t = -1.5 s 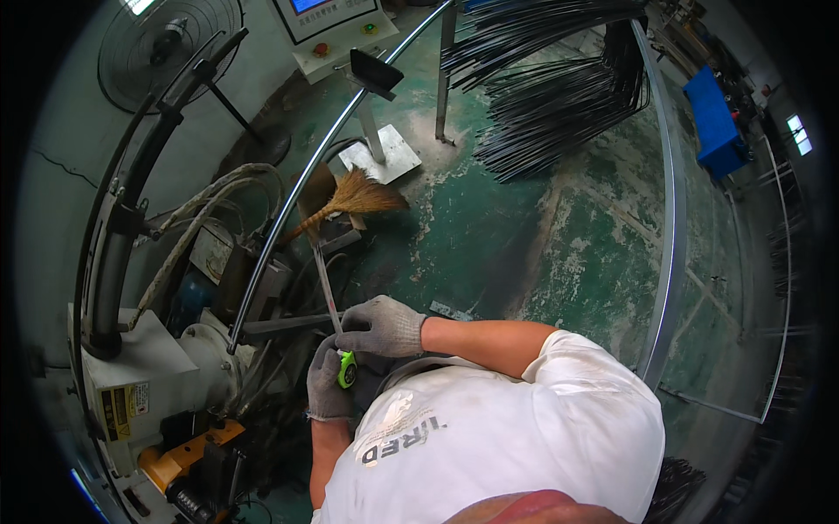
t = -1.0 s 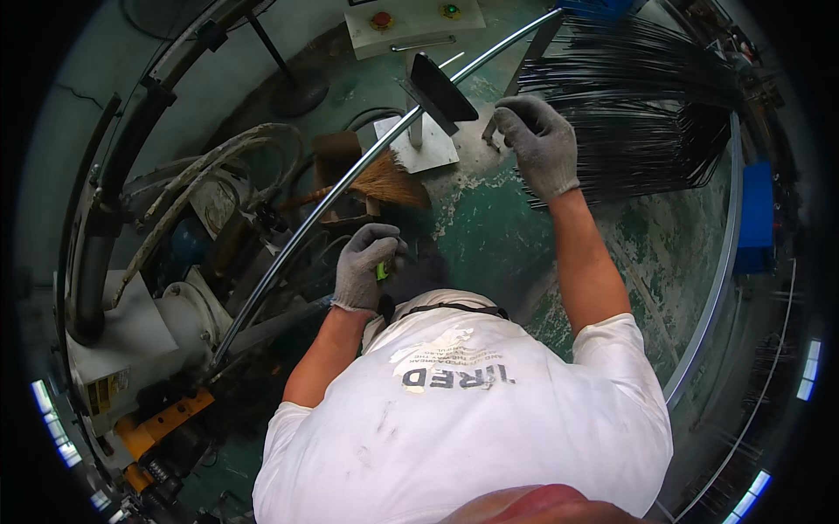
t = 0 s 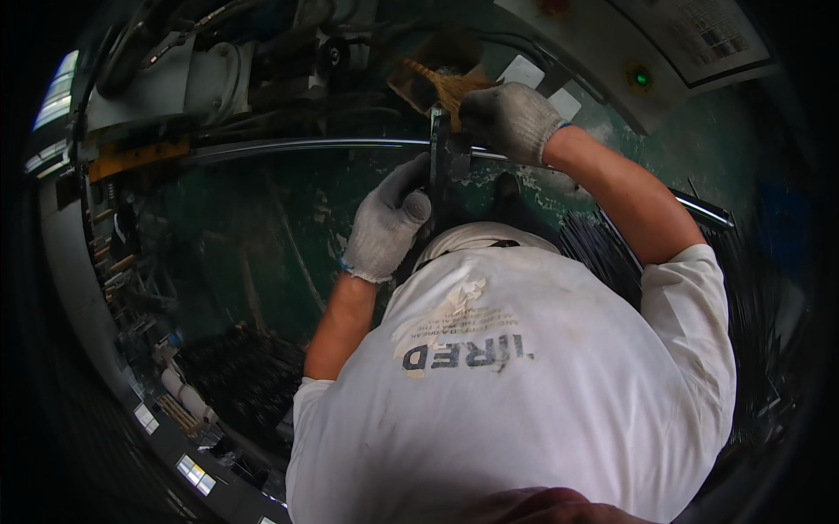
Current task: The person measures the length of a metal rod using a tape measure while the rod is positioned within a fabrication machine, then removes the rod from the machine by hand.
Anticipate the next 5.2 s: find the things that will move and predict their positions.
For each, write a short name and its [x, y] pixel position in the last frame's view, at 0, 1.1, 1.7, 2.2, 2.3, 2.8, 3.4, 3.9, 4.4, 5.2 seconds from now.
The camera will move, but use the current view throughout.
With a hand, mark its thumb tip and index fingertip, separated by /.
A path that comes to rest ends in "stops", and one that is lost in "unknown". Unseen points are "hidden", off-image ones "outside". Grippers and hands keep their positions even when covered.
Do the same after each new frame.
green tape measure: hidden [423, 188] [429, 190] [422, 192] [414, 198] [416, 190] [408, 189] [407, 185] [404, 193] [288, 247]
black metal stop plate: [444, 157] [443, 145] [447, 147] [445, 149] [435, 153] [436, 149] [430, 148] [430, 151] [425, 158] [418, 165]
metal hex key: hidden [539, 139] hidden hidden hidden hidden hidden [488, 119] [486, 124] hidden
left hand: [444, 201]/[425, 162] [458, 190]/[443, 162] [454, 195]/[446, 161] [447, 196]/[437, 161] [439, 198]/[430, 165] [442, 195]/[434, 162] [436, 191]/[426, 161] [438, 186]/[431, 158] [446, 193]/[428, 170] [295, 256]/[279, 216]
right hand: [473, 123]/[469, 114] [476, 131]/[482, 119] [484, 137]/[485, 126] [481, 132]/[462, 117] [472, 129]/[458, 115] [470, 130]/[471, 118] [460, 125]/[461, 114] [506, 127]/[510, 118] [503, 146]/[506, 117] [286, 243]/[286, 218]

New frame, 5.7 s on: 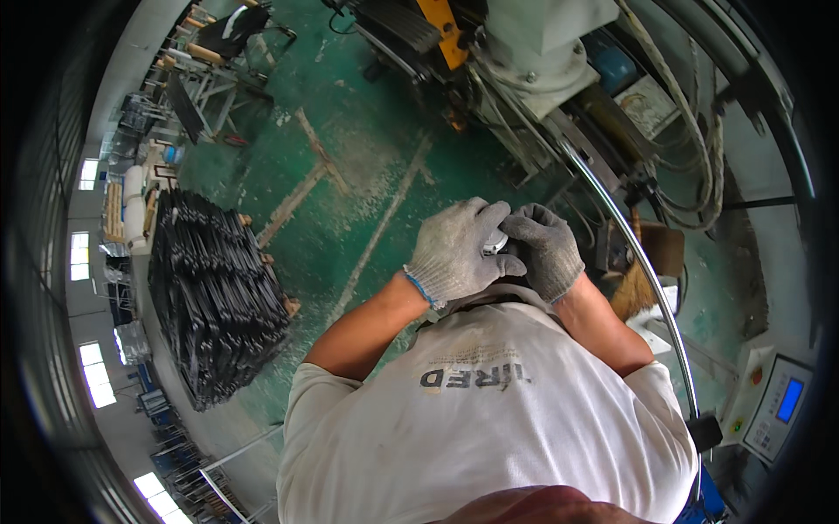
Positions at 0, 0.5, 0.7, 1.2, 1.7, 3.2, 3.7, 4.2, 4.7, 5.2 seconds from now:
green tape measure: [494, 242] [396, 101] [358, 65] [394, 79] [340, 28] [376, 20] [383, 25] [357, 87] [443, 210] [584, 340]
left hand: [516, 268]/[506, 207] [414, 109]/[418, 107] [375, 75]/[380, 77] [400, 84]/[411, 84] [355, 34]/[367, 33] [370, 19]/[370, 11] [367, 16]/[365, 15] [369, 100]/[382, 98] [468, 203]/[471, 216] [599, 344]/[602, 345]
right hand: [509, 216]/[517, 220] [564, 104]/[564, 117] [712, 214]/[699, 211] [421, 104]/[428, 105] [590, 310]/[586, 295] [649, 310]/[646, 304] [654, 312]/[650, 303] [432, 159]/[440, 160] [501, 265]/[502, 265] [670, 480]/[675, 479]

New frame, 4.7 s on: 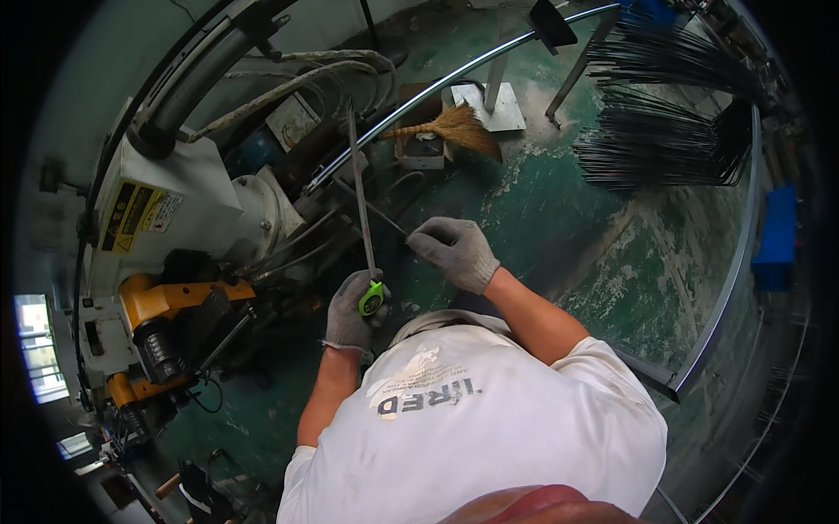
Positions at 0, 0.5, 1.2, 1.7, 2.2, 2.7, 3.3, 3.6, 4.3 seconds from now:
green tape measure: [372, 300] [484, 158] [533, 78] [537, 83] [535, 78] [538, 78] hidden hidden hidden
black metal stop plate: [552, 25] [552, 25] [534, 44] stops
left hand: [363, 276]/[378, 275] [485, 143]/[489, 142] [545, 84]/[524, 65] [542, 80]/[520, 63] [544, 76]/[529, 64] [530, 58]/[524, 64] stops
right hand: [414, 241]/[417, 241] [590, 33]/[590, 30] [527, 39]/[522, 40] [521, 41]/[513, 45] [517, 45]/[509, 49] [517, 42]/[511, 46] [517, 41]/[508, 43] [519, 41]/[511, 43] [521, 37]/[515, 41]

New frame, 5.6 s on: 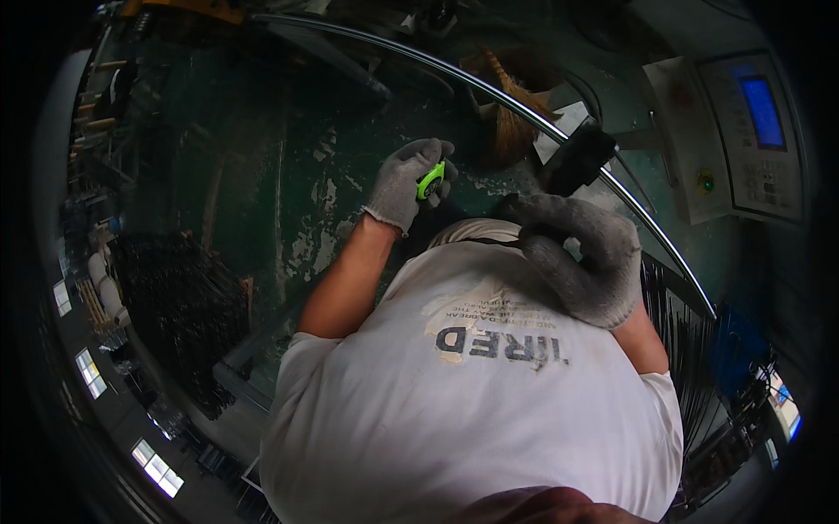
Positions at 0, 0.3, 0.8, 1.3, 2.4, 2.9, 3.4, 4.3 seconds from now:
green tape measure: [431, 181] [342, 146] [228, 135] [148, 95] [147, 41] [166, 36] [198, 28] [200, 29]
left hand: [435, 143]/[450, 150] [358, 140]/[355, 121] [240, 127]/[247, 130] [156, 87]/[159, 94] [159, 35]/[162, 30] [172, 37]/[172, 25] stops
right hand: [538, 242]/[525, 201] [359, 158]/[365, 146] [255, 85]/[260, 81] outside [389, 60]/[383, 62] [491, 101]/[485, 103] [548, 139]/[538, 134] [543, 134]/[531, 131]

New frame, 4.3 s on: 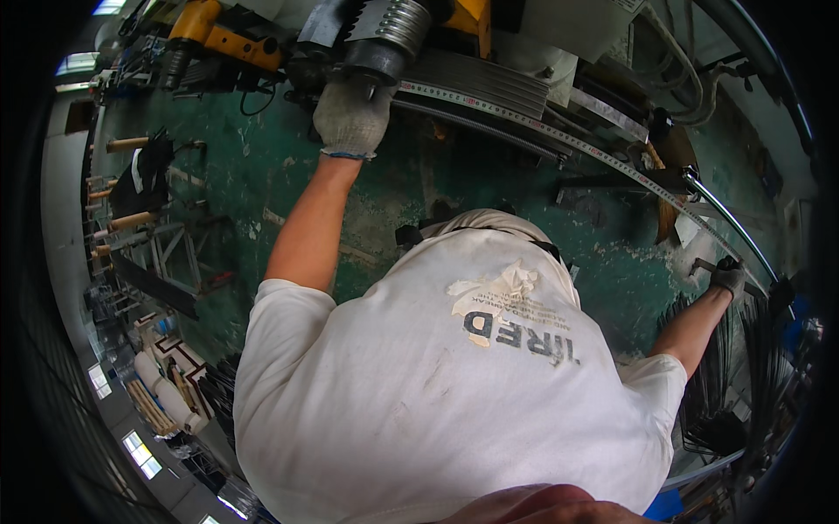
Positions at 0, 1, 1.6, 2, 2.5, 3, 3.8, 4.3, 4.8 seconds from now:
green tape measure: [391, 88] [557, 266] [690, 289] [737, 297] [754, 291] [750, 293] hidden hidden hidden
left hand: [392, 86]/[372, 76] [575, 256]/[565, 250] [703, 288]/[698, 286] [748, 293]/[744, 289] [765, 278]/[757, 281] [761, 281]/[755, 275] [760, 281]/[756, 276] stops
right hand: [743, 259]/[737, 257] [585, 275]/[584, 271] [776, 345]/[777, 342] [781, 283]/[782, 272] [769, 269]/[767, 263] stops

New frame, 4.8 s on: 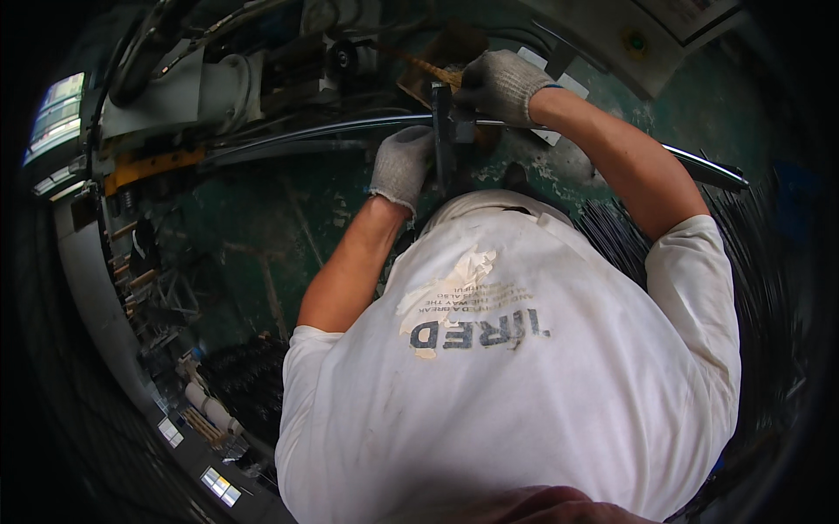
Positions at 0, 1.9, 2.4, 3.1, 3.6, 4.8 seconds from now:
green tape measure: hidden [253, 243] [181, 243] [145, 217] [144, 214] [167, 185]
black metal stop plate: [447, 134] [428, 142] stops
left hand: [435, 135]/[446, 137] [252, 234]/[260, 227] [185, 233]/[190, 237] [154, 211]/[155, 210] [153, 205]/[152, 199] [157, 192]/[154, 190]
right hand: [461, 97]/[471, 91] [256, 229]/[260, 218] [202, 62]/[200, 54] [213, 155]/[215, 149] [231, 174]/[231, 176] [320, 132]/[318, 138]

